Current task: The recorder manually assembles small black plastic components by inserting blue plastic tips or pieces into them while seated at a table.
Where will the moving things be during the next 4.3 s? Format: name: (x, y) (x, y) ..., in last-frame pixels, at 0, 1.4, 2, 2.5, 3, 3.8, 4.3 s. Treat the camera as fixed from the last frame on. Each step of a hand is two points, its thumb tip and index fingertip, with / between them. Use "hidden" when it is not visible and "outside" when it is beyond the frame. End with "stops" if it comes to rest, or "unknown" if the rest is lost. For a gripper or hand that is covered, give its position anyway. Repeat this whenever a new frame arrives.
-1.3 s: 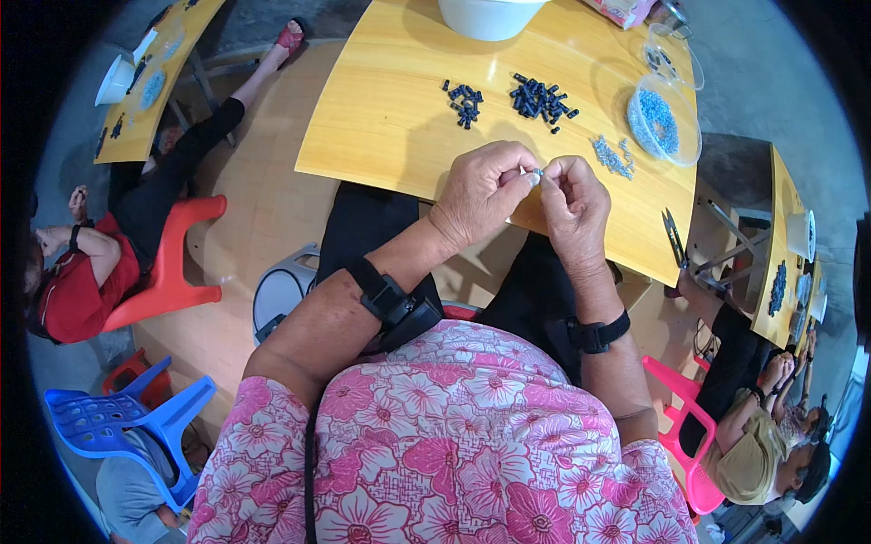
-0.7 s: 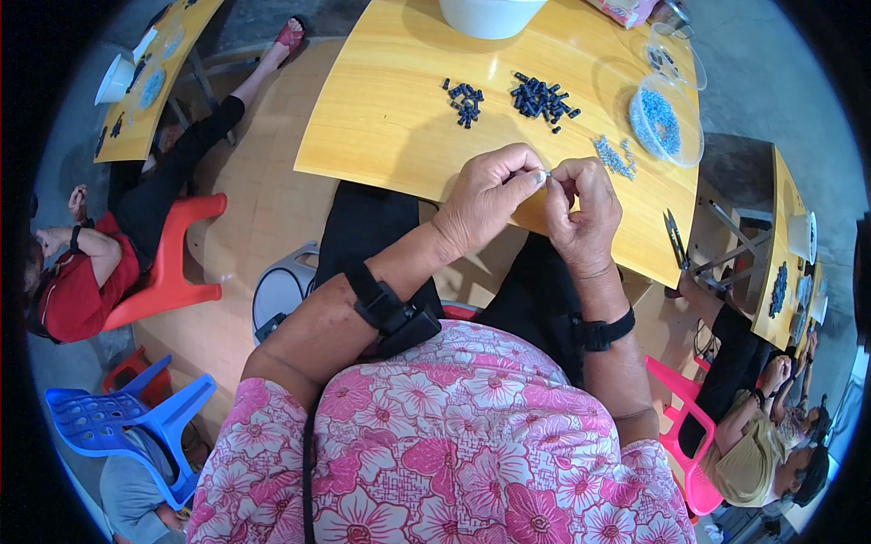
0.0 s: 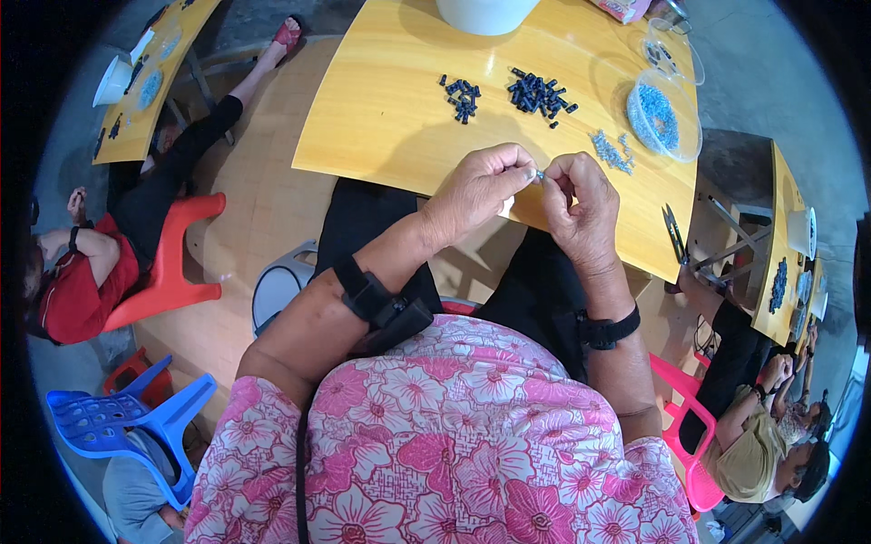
left hand: (531, 174)/(533, 184) (528, 165)/(529, 162) (525, 172)/(525, 166) (523, 174)/(528, 165) (526, 171)/(530, 162) (531, 165)/(531, 159) (534, 176)/(535, 173)

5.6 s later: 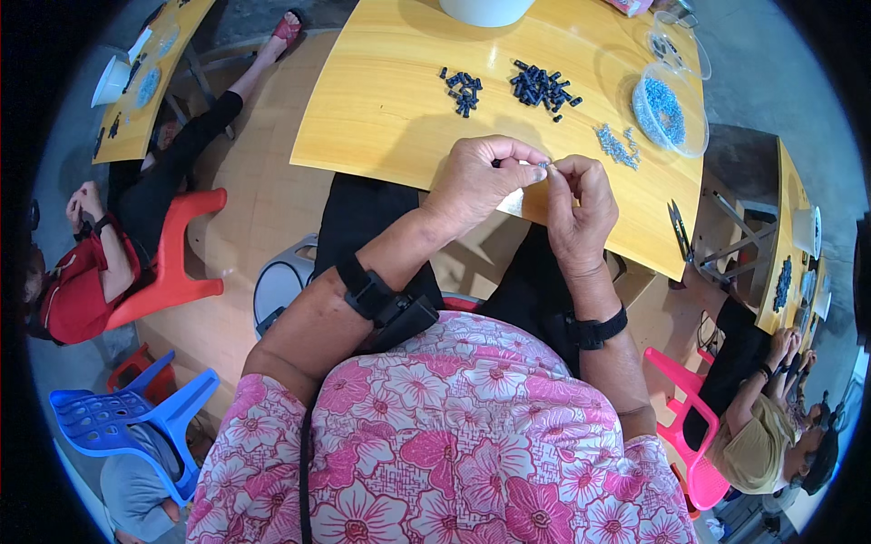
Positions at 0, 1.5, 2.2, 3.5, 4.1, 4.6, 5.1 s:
right hand: (550, 175)/(564, 173) (551, 178)/(555, 175) (554, 177)/(554, 169) (563, 182)/(556, 170) (553, 171)/(546, 165) stops

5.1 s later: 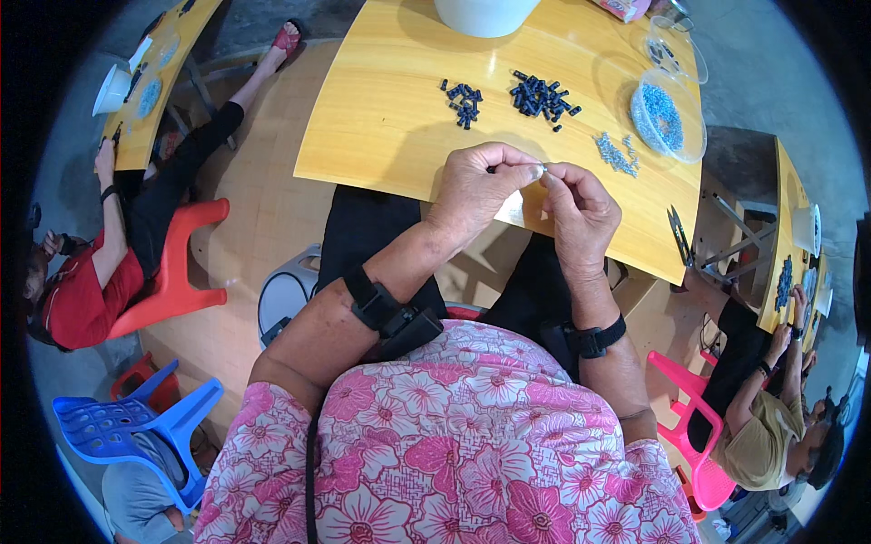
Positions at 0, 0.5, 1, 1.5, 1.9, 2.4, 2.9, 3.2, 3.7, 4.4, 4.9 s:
small light blue plastic tip: (542, 167) (540, 177) (537, 172) (535, 172) (532, 176) stops
left hand: (535, 172)/(535, 170) (534, 182)/(533, 181) (525, 175)/(528, 173) (527, 177)/(530, 177) (523, 183)/(522, 183) (526, 181)/(520, 175) (521, 181)/(520, 189) (522, 184)/(514, 183) (520, 191)/(520, 182) (526, 184)/(520, 184) (526, 180)/(515, 172)
right hand: (548, 180)/(546, 174) (547, 183)/(546, 182) (540, 182)/(542, 181) (539, 183)/(544, 178) (539, 183)/(541, 180) (538, 183)/(541, 183) (538, 188)/(541, 187) (537, 190)/(541, 191) (534, 190)/(534, 195) (542, 189)/(545, 190) (537, 184)/(539, 185)

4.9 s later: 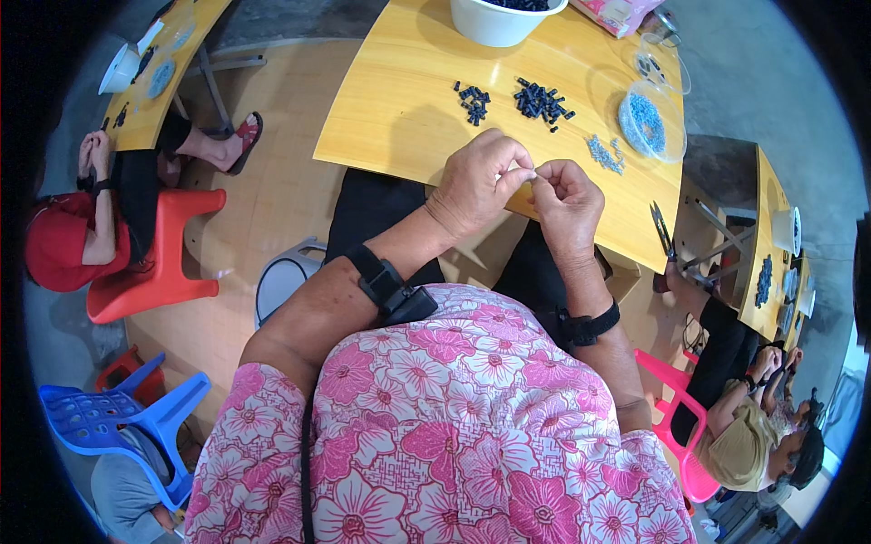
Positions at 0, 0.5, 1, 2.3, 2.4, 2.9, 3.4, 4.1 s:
left hand: (527, 172)/(518, 165) (522, 176)/(520, 177) (524, 172)/(527, 176) (529, 176)/(529, 174) (528, 174)/(527, 171) (533, 172)/(526, 170) (528, 170)/(531, 168) (529, 174)/(529, 184)

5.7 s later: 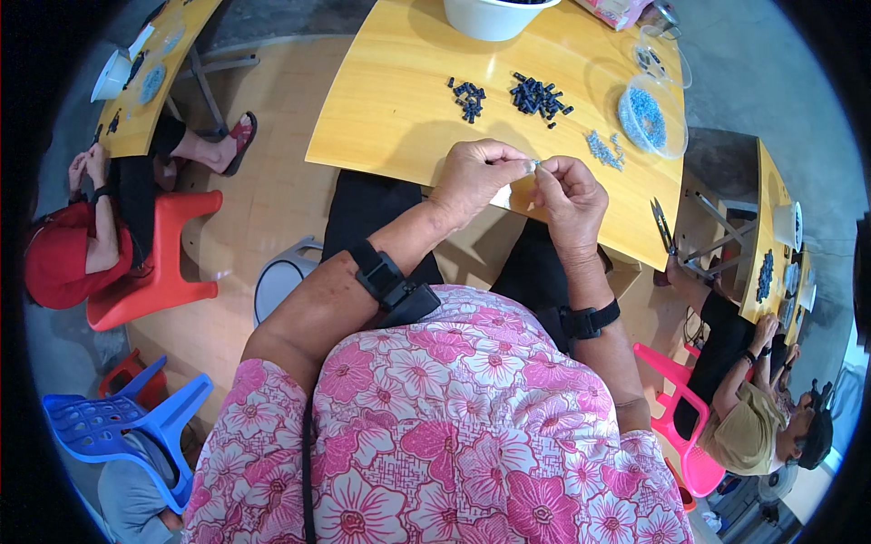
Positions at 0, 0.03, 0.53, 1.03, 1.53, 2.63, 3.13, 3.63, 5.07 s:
small light blue plastic tip: (533, 165) (534, 165) (534, 169) (532, 168) (536, 169) (533, 169) (534, 171) (533, 188) (536, 277)
left hand: (525, 167)/(525, 165) (525, 167)/(523, 166) (523, 171)/(519, 167) (524, 172)/(519, 172) (524, 175)/(520, 174) (526, 171)/(524, 175) (524, 172)/(529, 178) (522, 191)/(524, 192) (529, 282)/(516, 282)
right hand: (539, 172)/(541, 172) (539, 173)/(541, 173) (538, 175)/(533, 180) (538, 173)/(536, 175) (538, 172)/(536, 174) (539, 179)/(545, 174) (541, 179)/(546, 175) (539, 195)/(544, 194) (539, 271)/(540, 269)

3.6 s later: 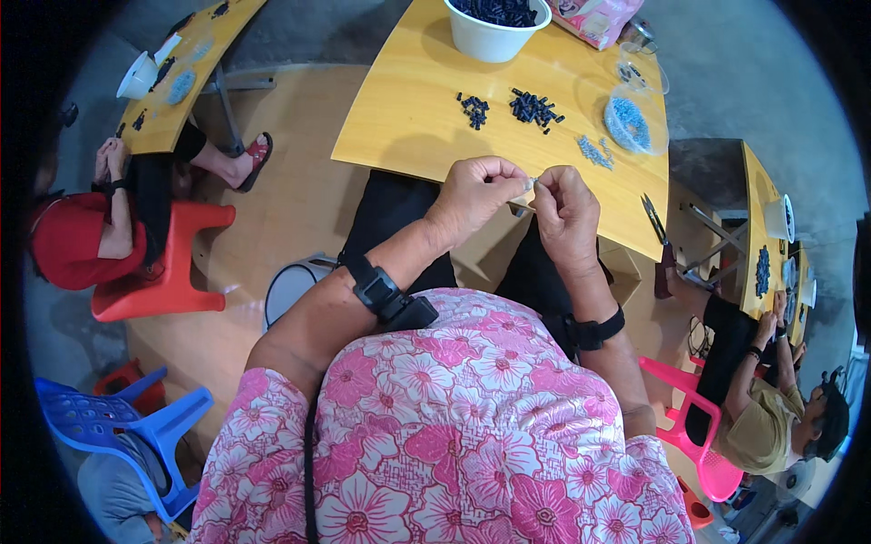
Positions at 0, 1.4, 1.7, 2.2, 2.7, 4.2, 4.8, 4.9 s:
small light blue plastic tip: (532, 182) (540, 236) (550, 213) (545, 169) (539, 178) (523, 194) (584, 182) (583, 180)
left hand: (522, 183)/(524, 186) (533, 238)/(522, 232) (538, 210)/(522, 206) (542, 168)/(540, 176) (535, 175)/(526, 178) (520, 189)/(521, 195) (514, 217)/(521, 214) (517, 220)/(525, 216)
right hand: (538, 188)/(542, 187) (542, 235)/(542, 234) (552, 220)/(558, 221) (571, 185)/(576, 186) (581, 177)/(579, 179) (528, 200)/(527, 192) (590, 183)/(585, 185) (589, 180)/(585, 182)

